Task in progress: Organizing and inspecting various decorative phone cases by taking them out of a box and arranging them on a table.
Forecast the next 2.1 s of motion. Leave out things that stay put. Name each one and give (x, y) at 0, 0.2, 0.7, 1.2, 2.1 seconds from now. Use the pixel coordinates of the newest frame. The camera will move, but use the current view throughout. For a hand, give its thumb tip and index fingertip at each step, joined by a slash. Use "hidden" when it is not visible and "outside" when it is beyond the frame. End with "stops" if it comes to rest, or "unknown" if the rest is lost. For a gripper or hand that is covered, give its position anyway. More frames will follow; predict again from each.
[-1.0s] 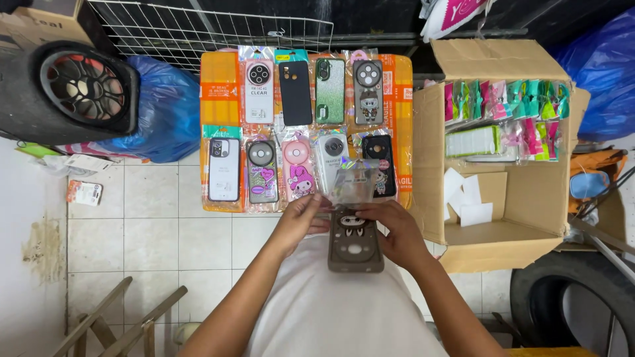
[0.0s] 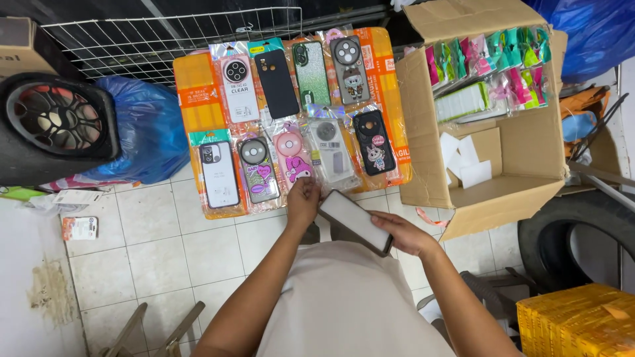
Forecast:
smoky gray cartoon phone case: (355, 222) (360, 220) (353, 211) (352, 198) (341, 192)
clear plastic packaging sleeve: (327, 159) (327, 158) (329, 154) (328, 149) (316, 146)
right hand: (375, 216)/(366, 213) (378, 214)/(369, 211) (373, 206)/(363, 204) (372, 198)/(365, 192) (366, 185)/(358, 182)

